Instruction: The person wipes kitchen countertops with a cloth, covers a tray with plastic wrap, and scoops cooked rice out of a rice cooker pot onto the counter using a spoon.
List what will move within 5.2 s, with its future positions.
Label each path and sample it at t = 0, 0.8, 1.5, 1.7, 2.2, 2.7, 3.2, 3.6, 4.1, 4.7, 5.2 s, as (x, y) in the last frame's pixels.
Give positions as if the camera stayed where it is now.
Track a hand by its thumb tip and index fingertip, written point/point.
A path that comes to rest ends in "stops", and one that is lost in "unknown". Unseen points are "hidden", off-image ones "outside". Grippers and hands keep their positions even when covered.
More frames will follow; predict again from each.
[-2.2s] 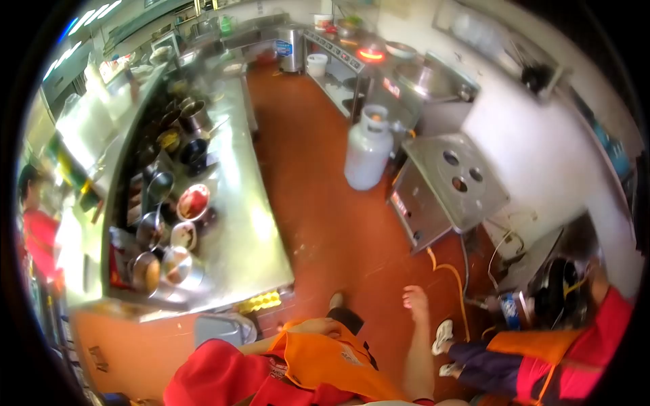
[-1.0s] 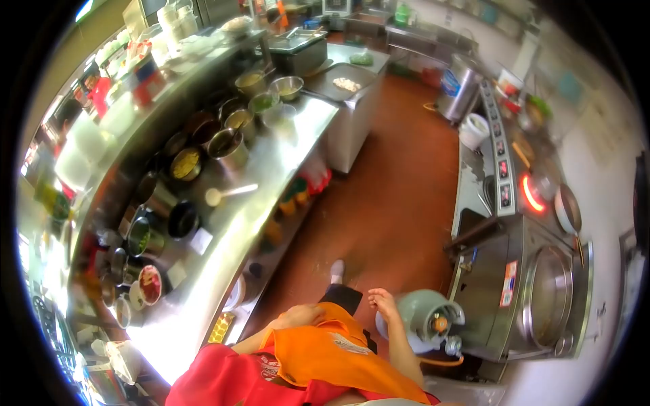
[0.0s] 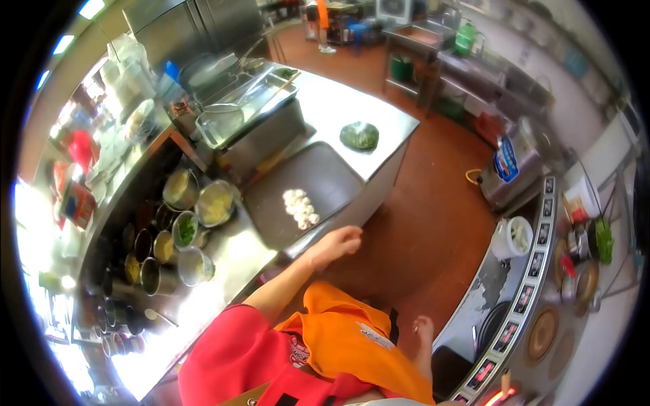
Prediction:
plastic bag of chopped greens: (360, 136) (360, 135) (391, 90) (394, 66) (367, 66) (339, 61) (353, 74) (371, 108) (358, 127) (338, 132) (308, 148)
stainless steel fridge door: hidden hidden (392, 80) (392, 80) (396, 96) (400, 109) (402, 120) (422, 120) (428, 127) (427, 135) (429, 135)
left hand: (357, 244)/(359, 234) (354, 129)/(334, 138) (390, 86)/(378, 93) (391, 62)/(381, 67) (357, 56)/(354, 62) (348, 111)/(347, 115) (407, 97)/(407, 102) (426, 109)/(435, 112) (432, 117)/(438, 118) (435, 121)/(442, 122) (436, 121)/(441, 123)
right hand: (419, 322)/(418, 316) (473, 195)/(472, 197) (446, 89)/(444, 88) (400, 63)/(395, 66) (370, 60)/(366, 65) (338, 54)/(339, 61) (350, 69)/(351, 77) (367, 104)/(367, 109) (353, 122)/(352, 129) (329, 129)/(333, 134) (304, 143)/(298, 146)

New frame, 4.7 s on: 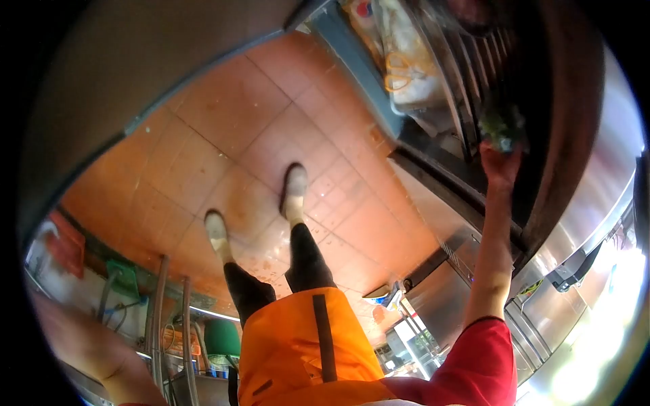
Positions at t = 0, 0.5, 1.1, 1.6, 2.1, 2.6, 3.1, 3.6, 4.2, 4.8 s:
stainless steel fridge door: (127, 61) (114, 64) (168, 26) (242, 214) hidden hidden hidden hidden hidden hidden
green cleaning cloth: (528, 290) (528, 290) (528, 290) (528, 290) (529, 277) (530, 274) (539, 270) (532, 266) (534, 258) (549, 239)
long whole cucumber: (573, 221) (573, 221) (573, 221) (573, 221) (573, 221) (570, 224) (585, 271) (585, 285) (576, 306) (580, 329)
short cut cucumber piece: (582, 209) (582, 209) (582, 209) (582, 209) (582, 209) (581, 237) (577, 269) (575, 289) (566, 310) (569, 332)
crumpled clear plastic wrap: (571, 213) (571, 213) (571, 213) (571, 213) (571, 213) (571, 213) (596, 243) (598, 264) (591, 286) (605, 304)
small yellow packet: (556, 239) (556, 239) (556, 239) (556, 239) (556, 239) (556, 239) (557, 236) (575, 279) (566, 298) (575, 309)
right hand: (515, 136)/(504, 122) (501, 132)/(498, 131) (372, 293)/(366, 281) (451, 368)/(446, 361) (535, 285)/(536, 282) (535, 282)/(539, 277) (557, 249)/(557, 248) (543, 288)/(548, 285) (541, 272)/(547, 268) (561, 245)/(564, 242)

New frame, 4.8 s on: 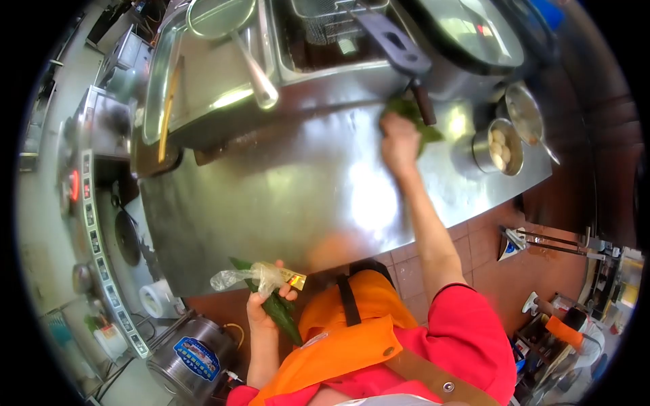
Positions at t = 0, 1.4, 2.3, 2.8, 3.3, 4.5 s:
green cleaning cloth: (409, 122) (329, 194) (213, 246) (215, 198) (254, 212) (416, 223)
long whole cucumber: (270, 302) (198, 345) (146, 340) (152, 325) (145, 323) (161, 335)
short cut cucumber piece: (285, 303) (212, 341) (155, 341) (158, 323) (149, 320) (168, 334)
crumpled clear plastic wrap: (249, 277) (166, 334) (128, 331) (131, 311) (128, 313) (140, 321)
small yellow packet: (290, 278) (196, 317) (145, 322) (150, 305) (144, 303) (161, 317)
left hand: (262, 296)/(265, 264) (183, 342)/(173, 316) (136, 337)/(131, 318) (140, 319)/(137, 301) (135, 320)/(132, 302) (148, 332)/(144, 309)
right hand: (392, 131)/(388, 122) (353, 201)/(343, 174) (208, 269)/(196, 248) (193, 223)/(194, 216) (251, 244)/(236, 227) (405, 216)/(418, 204)

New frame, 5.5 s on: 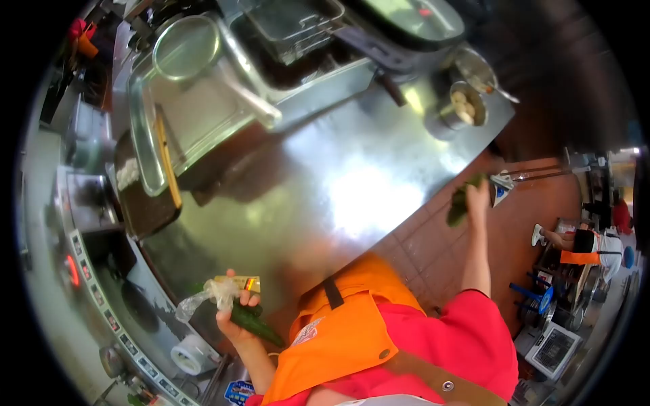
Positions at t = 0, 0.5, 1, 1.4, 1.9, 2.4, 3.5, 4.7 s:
green cleaning cloth: (465, 199) (284, 272) (444, 153) (494, 87) (509, 126) (405, 169) (336, 159) (337, 155)
long whole cucumber: (244, 317) (255, 308) (363, 218) (397, 145) (384, 157) (283, 192) (273, 171) (264, 183)
crumpled clear plastic wrap: (208, 297) (229, 281) (363, 199) (397, 132) (380, 140) hidden (287, 155) (287, 155)
small yellow packet: (242, 283) (269, 275) (369, 213) (388, 119) (325, 146) (257, 182) (235, 192) (235, 192)
left hand: (227, 310)/(218, 276) (247, 298)/(248, 263) (369, 214)/(364, 198) (403, 142)/(384, 129) (390, 152)/(372, 139) (289, 200)/(276, 180) (280, 172)/(275, 148) (268, 173)/(266, 165)
right hand: (471, 186)/(473, 179) (274, 301)/(267, 297) (469, 170)/(464, 165) (504, 95)/(501, 88) (502, 134)/(504, 122) (414, 156)/(401, 143) (335, 163)/(332, 141) (335, 156)/(332, 136)

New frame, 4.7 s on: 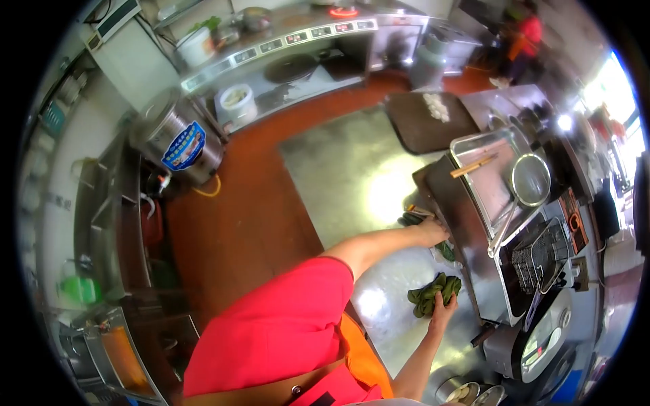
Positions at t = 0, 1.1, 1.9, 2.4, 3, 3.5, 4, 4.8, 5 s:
green cleaning cloth: (434, 294) (432, 286) outside stops
short cut cucumber piece: hidden (447, 255) (415, 280) (421, 294) (449, 365) outside outside outside outside
small white tissue wad: hidden hidden (454, 289) (445, 301) (453, 389) outside outside outside outside
left hand: (437, 239)/(442, 238) (442, 261)/(462, 230) (414, 299)/(435, 288) (418, 312)/(441, 300) (438, 376)/(454, 384) outside outside outside outside
right hand: (439, 293)/(451, 291) (450, 291)/(458, 283) (458, 292)/(459, 282) (448, 302)/(449, 296) (453, 394)/(455, 389) outside outside outside outside

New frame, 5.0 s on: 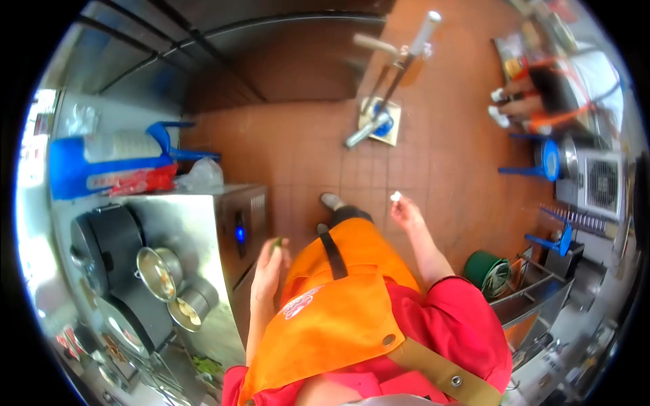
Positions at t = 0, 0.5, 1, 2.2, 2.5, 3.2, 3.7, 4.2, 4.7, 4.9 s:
long whole cucumber: (210, 381) (210, 381) (210, 381) (210, 381) (210, 381) (210, 381) (209, 371) outside outside outside
short cut cucumber piece: (276, 245) (324, 205) (359, 182) (321, 344) (334, 370) (278, 399) outside outside outside outside
small white tissue wad: (396, 197) (444, 132) hidden hidden hidden hidden hidden hidden hidden hidden
left hand: (279, 250)/(285, 243) (327, 214)/(323, 205) (364, 189)/(360, 187) (330, 349)/(324, 340) (342, 373)/(336, 367) (282, 402)/(280, 398) outside outside outside outside
right hand: (398, 195)/(397, 194) (446, 129)/(445, 129) (406, 123)/(405, 123) (348, 204)/(356, 204) (305, 277)/(316, 275) (243, 382)/(244, 380) (214, 386)/(214, 381) outside outside outside

